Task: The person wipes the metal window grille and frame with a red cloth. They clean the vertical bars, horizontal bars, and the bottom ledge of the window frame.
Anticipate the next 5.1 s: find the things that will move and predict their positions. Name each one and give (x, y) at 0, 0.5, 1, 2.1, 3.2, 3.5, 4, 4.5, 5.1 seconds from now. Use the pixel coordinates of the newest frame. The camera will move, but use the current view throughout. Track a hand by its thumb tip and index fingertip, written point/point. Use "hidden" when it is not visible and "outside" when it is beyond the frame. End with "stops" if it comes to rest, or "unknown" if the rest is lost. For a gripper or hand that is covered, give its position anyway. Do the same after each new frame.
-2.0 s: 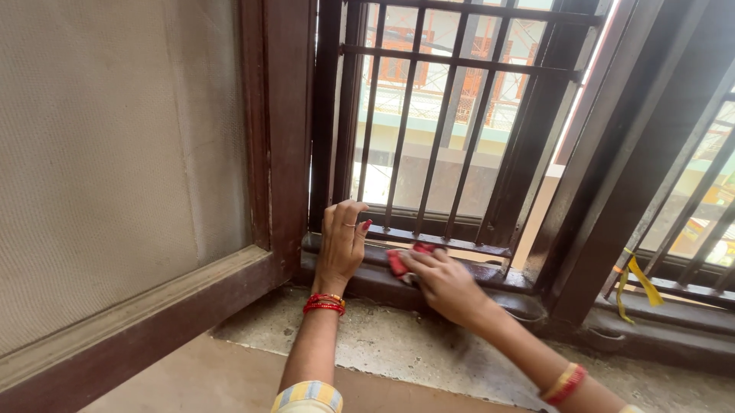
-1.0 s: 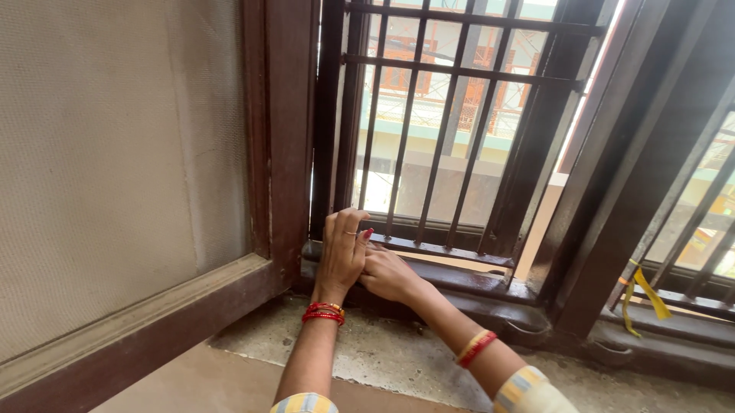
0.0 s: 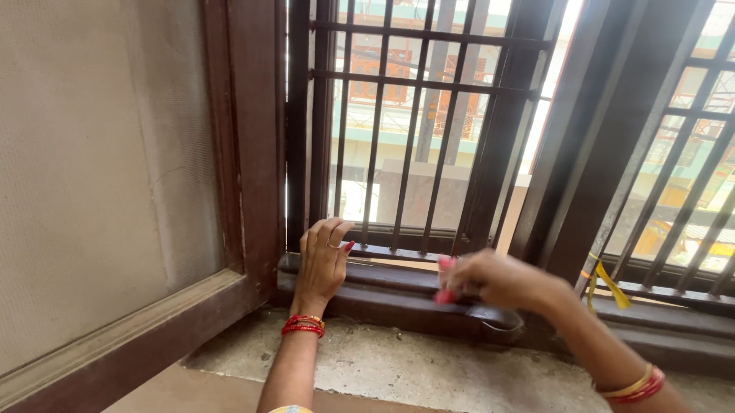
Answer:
red patterned cloth: (447, 281) (474, 104) (451, 213) (400, 232) (348, 111) (354, 99) (349, 173) (345, 210) (336, 205)
left hand: (352, 241)/(352, 223) (354, 245)/(361, 223) (354, 250)/(367, 227) (391, 224)/(398, 228) (357, 120)/(341, 88) (360, 98)/(360, 83) (352, 175)/(353, 162) (343, 211)/(339, 189) (330, 203)/(331, 184)
right hand: (459, 288)/(438, 292) (477, 133)/(448, 99) (458, 238)/(428, 214) (407, 222)/(406, 214) (400, 236)/(407, 224) (404, 239)/(411, 227) (403, 240)/(408, 227) stops

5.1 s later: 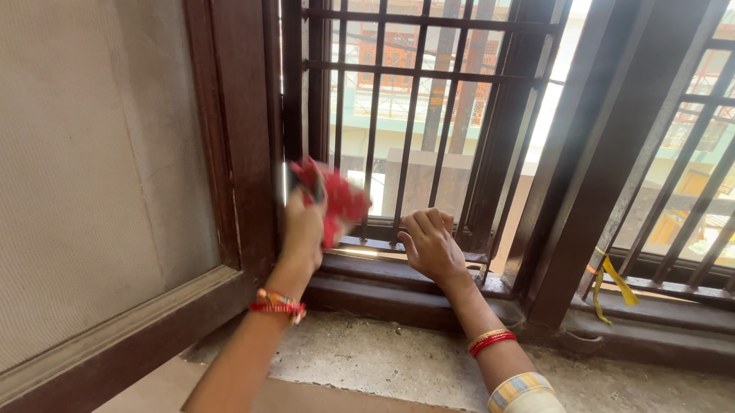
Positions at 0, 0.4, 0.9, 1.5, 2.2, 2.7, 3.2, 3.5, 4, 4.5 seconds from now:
red patterned cloth: (332, 200) (338, 69) (314, 163) (330, 222) (375, 84) (383, 129) (378, 192) (376, 194) (361, 192) (380, 209)
left hand: (326, 198)/(328, 179) (328, 92)/(351, 48) (329, 182)/(324, 164) (331, 240)/(329, 227) (380, 122)/(394, 76) (375, 147)/(382, 118) (376, 206)/(379, 181) (370, 200)/(359, 180) (371, 199)/(360, 184) (363, 194)/(371, 189)
right hand: (400, 236)/(406, 227) (400, 237)/(408, 228) (401, 237)/(408, 228) (402, 237)/(408, 229) (403, 236)/(409, 228) (402, 237)/(408, 230) (400, 236)/(407, 231) (401, 235)/(406, 224) (381, 208)/(378, 185) (388, 243)/(385, 238)

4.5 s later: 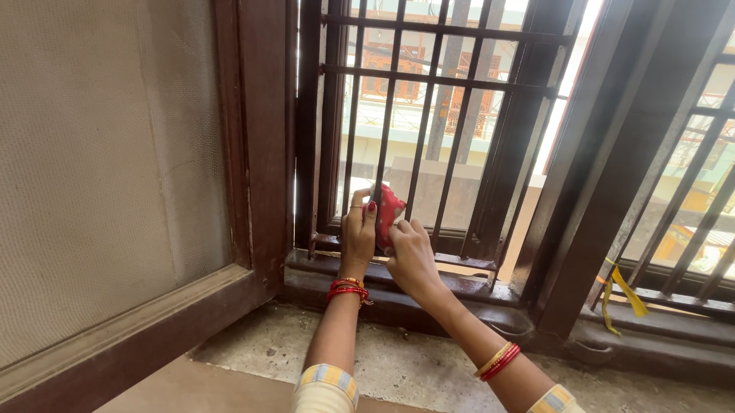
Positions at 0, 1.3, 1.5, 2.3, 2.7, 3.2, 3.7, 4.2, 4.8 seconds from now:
red patterned cloth: (388, 215) (425, 148) (417, 197) (426, 160) (410, 145) (405, 178) (400, 213) (397, 224) (397, 263)
left hand: (372, 198)/(379, 193) (384, 212)/(374, 174) (377, 220)/(374, 175) (379, 218)/(366, 171) stops
right hand: (395, 249)/(392, 243) (422, 180)/(388, 151) (418, 226)/(390, 209) (425, 195)/(439, 140) (417, 136)/(417, 124) (408, 167)/(408, 156) (400, 229)/(404, 208) (417, 254)/(406, 222) (413, 262)/(394, 255)

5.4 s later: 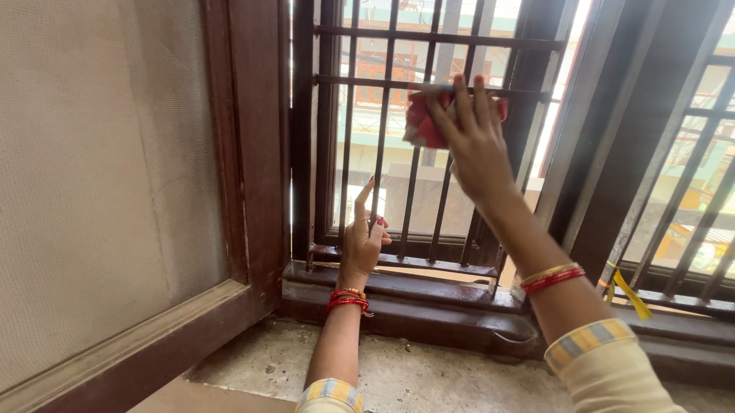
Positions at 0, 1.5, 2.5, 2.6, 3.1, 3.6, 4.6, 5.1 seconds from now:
red patterned cloth: (450, 117) (489, 144) (466, 234) (487, 220) (438, 247) (470, 287) (470, 252) (502, 238)
right hand: (458, 130)/(427, 96) (484, 174)/(488, 148) (476, 245)/(477, 228) (486, 235)/(485, 211) (454, 271)/(437, 248) (488, 284)/(473, 276) (485, 276)/(477, 265) (512, 237)/(501, 229)

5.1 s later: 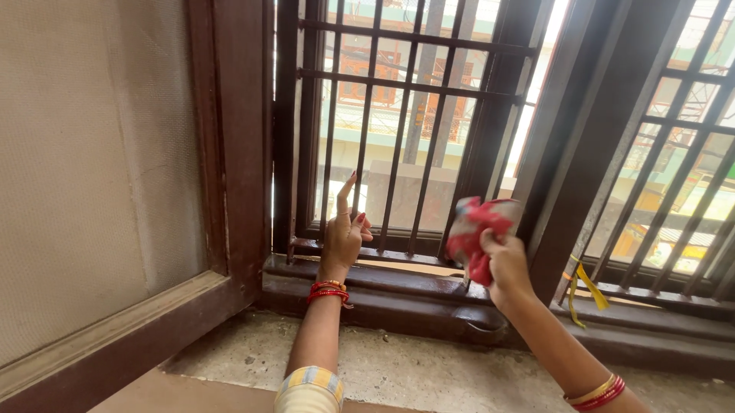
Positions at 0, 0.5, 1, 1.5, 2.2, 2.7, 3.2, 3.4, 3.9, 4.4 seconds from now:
red patterned cloth: (480, 233) (409, 260) (424, 288) (345, 274) (458, 284) (432, 126) (400, 235) (400, 238) (414, 156) (359, 159)
left hand: (364, 212)/(351, 176) (364, 214)/(351, 179) (329, 245)/(353, 208) (326, 246)/(349, 206) (326, 247)/(352, 209) (326, 245)/(350, 209) (324, 247)/(349, 207) (325, 245)/(349, 206) (322, 246)/(348, 211) (323, 245)/(325, 204)
right hand: (489, 232)/(478, 224) (436, 279)/(398, 254) (435, 304)/(424, 289) (339, 290)/(328, 274) (466, 284)/(442, 282) (418, 146)/(399, 112) (399, 248)/(389, 226) (404, 263)/(386, 242) (402, 171)/(380, 159) (348, 177)/(333, 148)

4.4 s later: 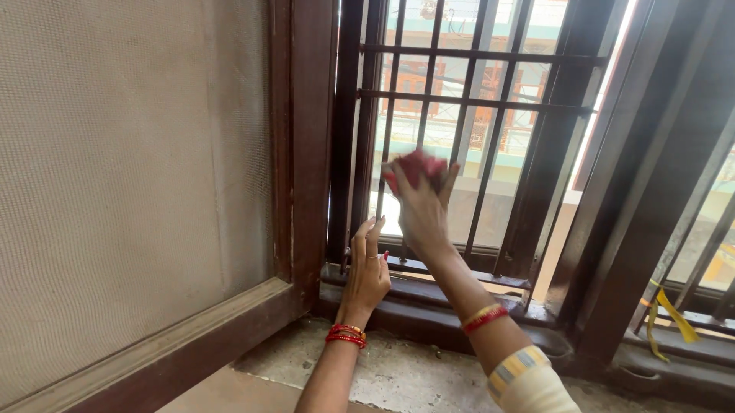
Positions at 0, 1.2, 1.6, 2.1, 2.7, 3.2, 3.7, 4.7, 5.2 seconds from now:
red patterned cloth: (417, 172) (389, 155) (381, 235) (363, 105) (362, 232) (376, 252) (480, 133) (439, 228) (461, 215)
left hand: (380, 256)/(383, 216) (365, 256)/(376, 230) (364, 249)/(366, 233) (355, 252)/(354, 219) (366, 246)/(360, 227) (384, 246)/(370, 225) (369, 259)/(389, 224) (367, 261)/(382, 223) (364, 261)/(377, 222)
right hand: (405, 190)/(392, 162) (385, 190)/(369, 167) (385, 255)/(367, 249) (372, 133)/(364, 86) (375, 257)/(366, 248) (390, 264)/(376, 256) (482, 166)/(469, 127) (441, 246)/(439, 219) (475, 220)/(465, 200)

